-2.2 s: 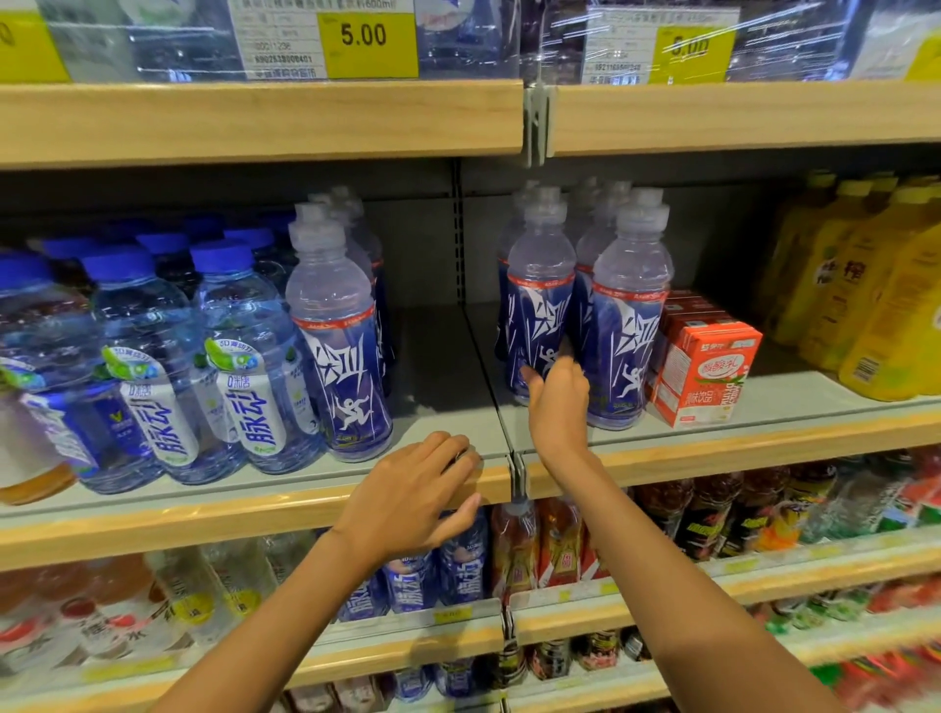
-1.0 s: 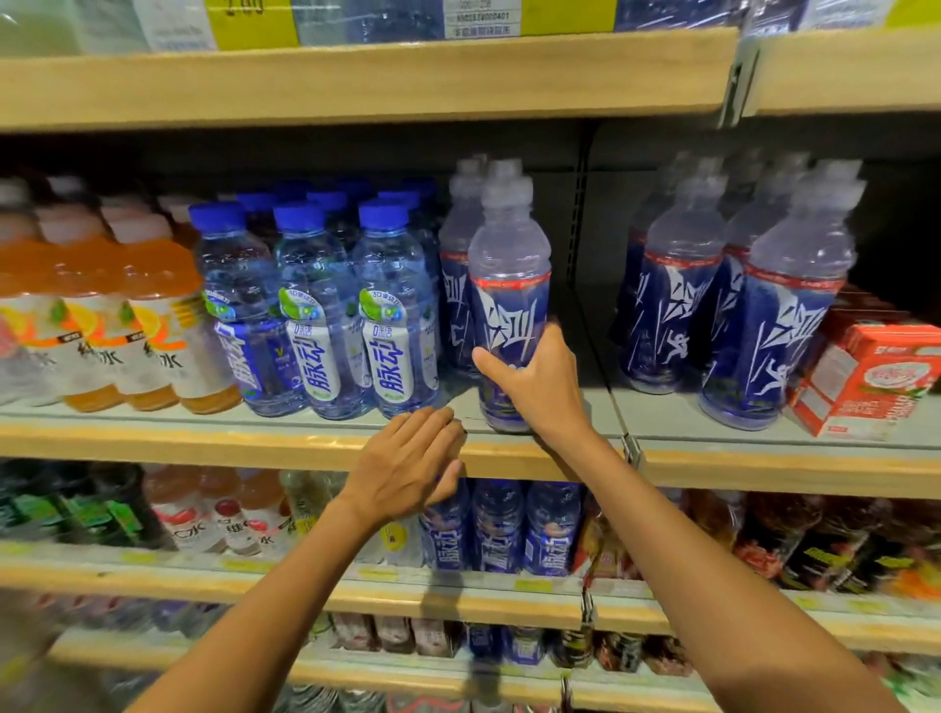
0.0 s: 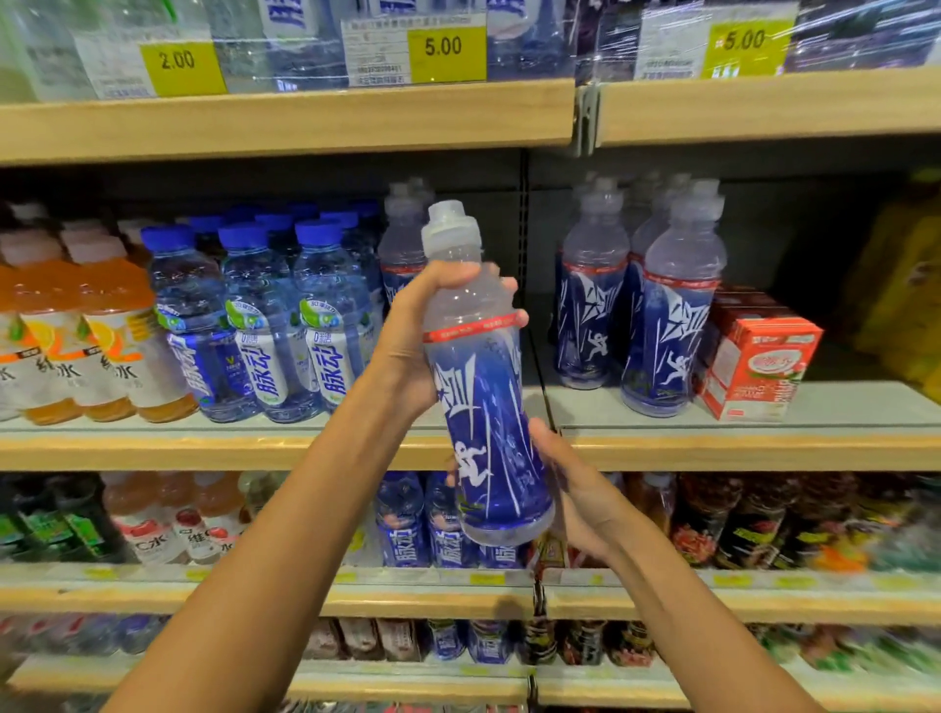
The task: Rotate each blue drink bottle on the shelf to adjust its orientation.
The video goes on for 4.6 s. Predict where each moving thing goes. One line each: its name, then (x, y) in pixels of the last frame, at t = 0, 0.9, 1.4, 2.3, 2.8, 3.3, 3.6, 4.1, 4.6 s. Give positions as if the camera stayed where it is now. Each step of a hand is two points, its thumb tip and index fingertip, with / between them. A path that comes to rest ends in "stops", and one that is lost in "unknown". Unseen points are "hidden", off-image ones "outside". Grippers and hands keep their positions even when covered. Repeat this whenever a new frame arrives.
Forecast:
blue sports drink bottle with white cap: (482, 385) (510, 369) (519, 392) (530, 378) (532, 377) (557, 373) (612, 330) (618, 317) (607, 309)
left hand: (496, 282)/(504, 278) (529, 290)/(496, 286) (517, 302)/(535, 294) (550, 291)/(530, 300) (529, 278)/(550, 273) (533, 276)/(562, 296) (519, 426)/(506, 412) (511, 445)/(503, 424) (512, 448)/(501, 425)
right hand: (511, 423)/(458, 428) (487, 443)/(525, 415) (561, 432)/(494, 437) (493, 463)/(539, 422) (550, 468)/(510, 443) (533, 453)/(544, 419) (573, 392)/(605, 359) (568, 392)/(627, 353) (586, 398)/(628, 375)

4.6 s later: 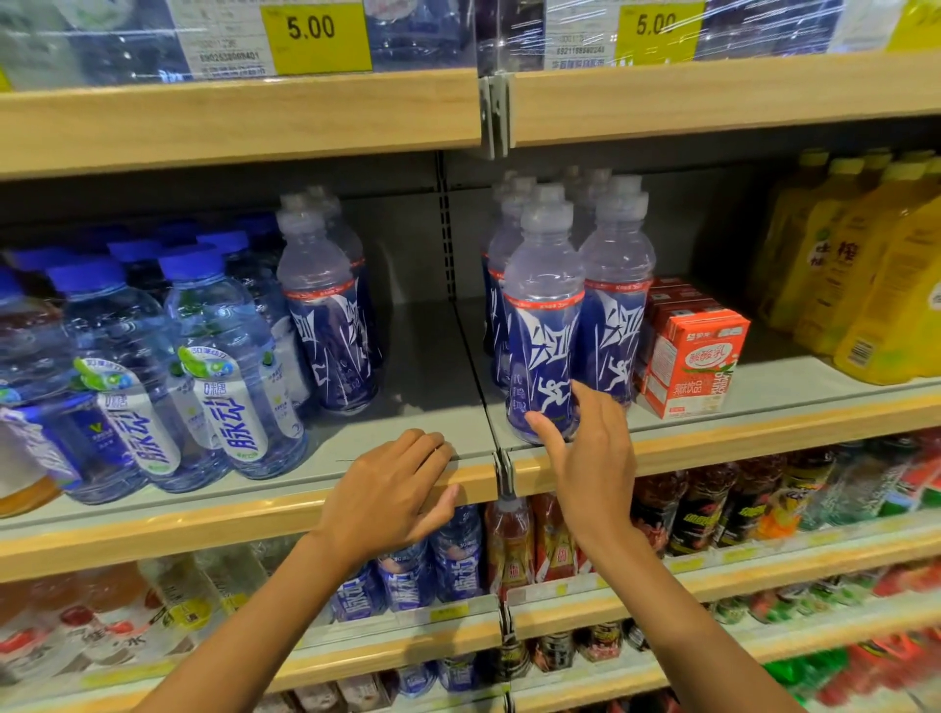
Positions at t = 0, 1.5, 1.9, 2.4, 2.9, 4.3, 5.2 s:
blue sports drink bottle with white cap: (326, 309) (331, 305) (382, 320) (387, 399) (375, 412) (397, 407) (424, 382)
left hand: (458, 482)/(444, 455) (366, 496)/(362, 459) (363, 488)/(359, 469) (345, 295)/(374, 312) (356, 306)/(396, 306) (363, 298)/(424, 317) (431, 299)/(398, 296)
right hand: (531, 416)/(570, 385) (306, 367)/(351, 336) (356, 374)/(381, 351) (353, 479)/(377, 427) (421, 466)/(363, 465) (441, 506)/(384, 485) (390, 492)/(438, 437)

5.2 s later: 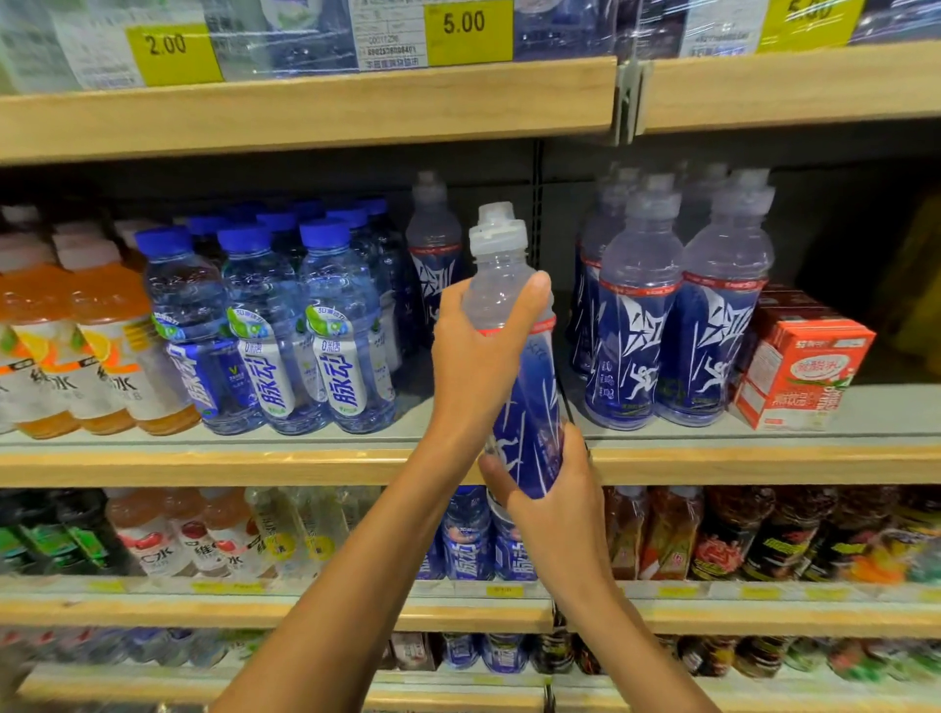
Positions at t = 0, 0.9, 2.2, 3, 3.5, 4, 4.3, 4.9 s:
blue sports drink bottle with white cap: (515, 360) (510, 408) (533, 310) (536, 285) stops
blue sports drink bottle with white cap: (434, 253) (434, 253) (434, 253) (434, 253) (428, 261) (428, 265) (423, 283) (455, 406)
left hand: (537, 279)/(502, 276) (509, 295)/(561, 312) (475, 461)/(464, 437) (433, 461)/(428, 438) (425, 465)/(426, 427) (423, 467)/(427, 430) (423, 463)/(423, 428) (411, 301)/(440, 322)
right hand: (478, 456)/(524, 414) (493, 491)/(490, 439) (505, 381)/(551, 353) (527, 359)/(535, 345) (422, 322)/(456, 308) (420, 317)/(445, 306) (418, 337)/(450, 332) (436, 468)/(463, 420)

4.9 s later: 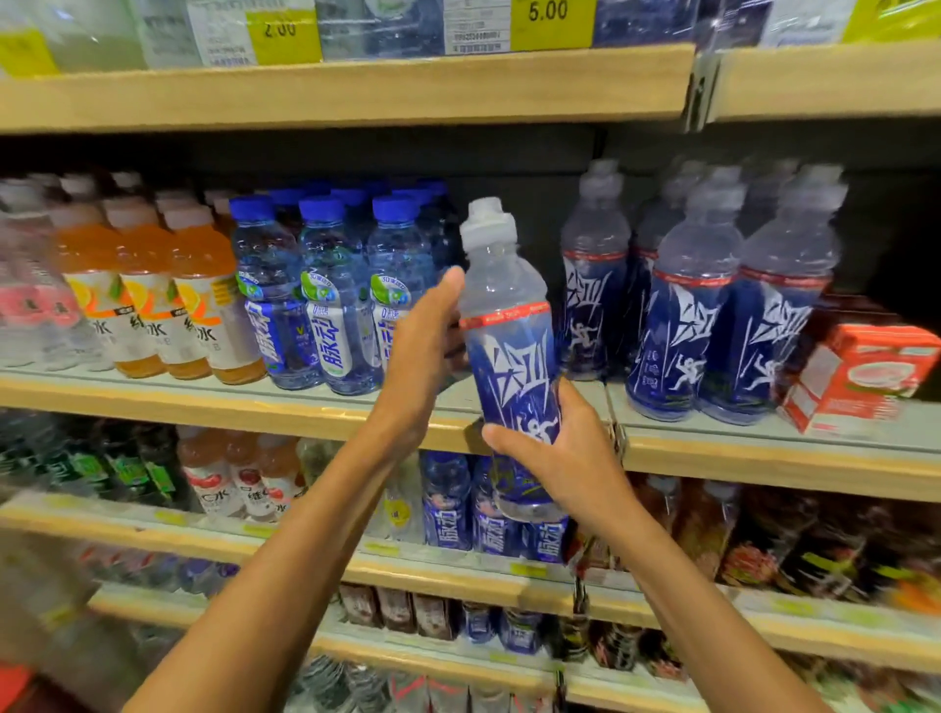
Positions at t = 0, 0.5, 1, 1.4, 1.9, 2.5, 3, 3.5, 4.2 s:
blue sports drink bottle with white cap: (512, 365) (506, 379) (485, 407) (496, 350) (463, 343) (485, 351) (478, 333) (456, 370) (575, 325)
left hand: (473, 273)/(496, 297) (525, 291)/(534, 297) (510, 293)/(541, 305) (526, 264)/(505, 265) (477, 237)/(503, 243) (474, 231)/(514, 256) (512, 242)/(482, 246) (462, 271)/(500, 263) (509, 350)/(516, 346)
right hand: (481, 431)/(509, 392) (558, 416)/(497, 417) (450, 503)/(432, 470) (448, 420)/(494, 399) (485, 408)/(465, 391) (467, 451)/(466, 405) (452, 425)/(519, 390) (488, 444)/(473, 411) (540, 394)/(570, 362)

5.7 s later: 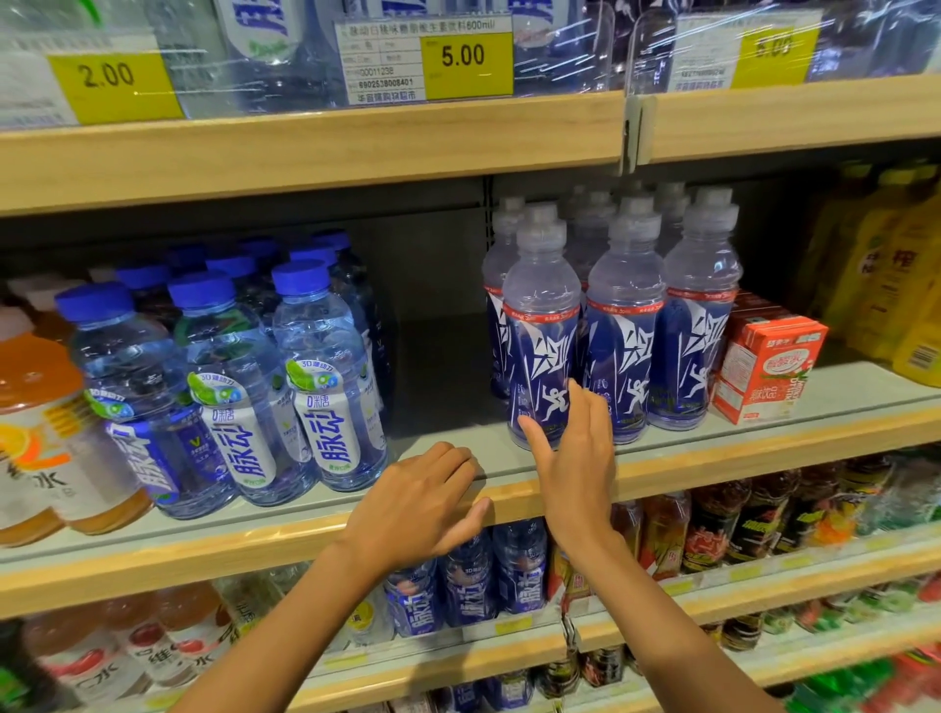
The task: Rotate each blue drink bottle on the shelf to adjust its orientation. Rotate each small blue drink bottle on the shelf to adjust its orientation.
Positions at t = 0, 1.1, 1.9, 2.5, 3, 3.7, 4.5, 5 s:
small blue drink bottle with blue cap: (331, 379) (331, 379) (351, 373) (306, 489) (267, 556) (353, 506) (300, 578) (350, 528)
left hand: (488, 498)/(471, 482) (316, 523)/(321, 489) (311, 527)/(312, 509) (364, 387)/(340, 371) (272, 416)/(357, 387) (372, 384)/(357, 384) (271, 412)/(362, 383) (317, 391)/(394, 388)
right hand: (523, 416)/(569, 379) (383, 439)/(409, 406) (336, 424)/(375, 401) (295, 581)/(355, 501) (350, 553)/(239, 600) (336, 583)/(383, 536) (365, 623)/(306, 580) (337, 598)/(359, 555)

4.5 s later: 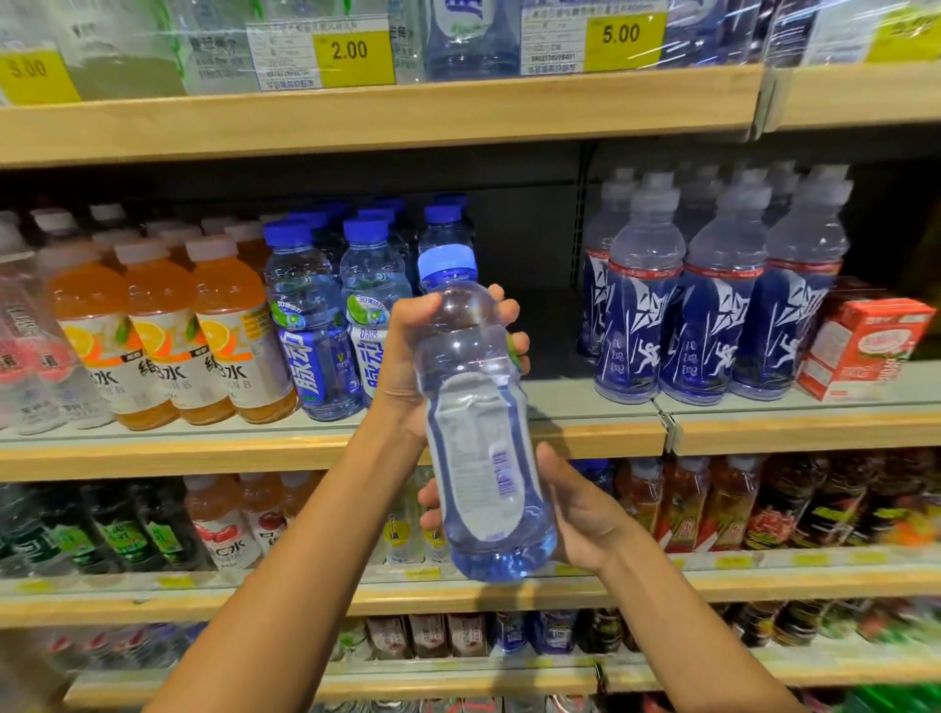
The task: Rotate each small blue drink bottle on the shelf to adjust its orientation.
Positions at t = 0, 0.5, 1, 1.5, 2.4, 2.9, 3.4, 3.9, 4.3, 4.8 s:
small blue drink bottle with blue cap: (479, 419) (497, 407) (552, 318) (535, 297) (539, 281) stops
small blue drink bottle with blue cap: (444, 235) (444, 235) (444, 235) (444, 235) (444, 235) (426, 262) (449, 282) hidden (483, 381) hidden
left hand: (464, 301)/(513, 298) (477, 301)/(520, 316) (501, 434)/(488, 417) (500, 436)/(488, 420) (453, 446)/(455, 412) (450, 450)/(454, 415) (459, 429)/(446, 421) (492, 285)/(490, 283) (493, 300)/(487, 302) (487, 290)/(517, 317)
right hand: (519, 462)/(437, 463) (469, 471)/(483, 445) (513, 371)/(554, 334) (503, 344)/(523, 338) (453, 334)/(477, 346) (417, 326)/(469, 305) (458, 350)/(493, 340) (453, 430)/(475, 378) (529, 390)/(467, 399) (500, 452)/(440, 454)

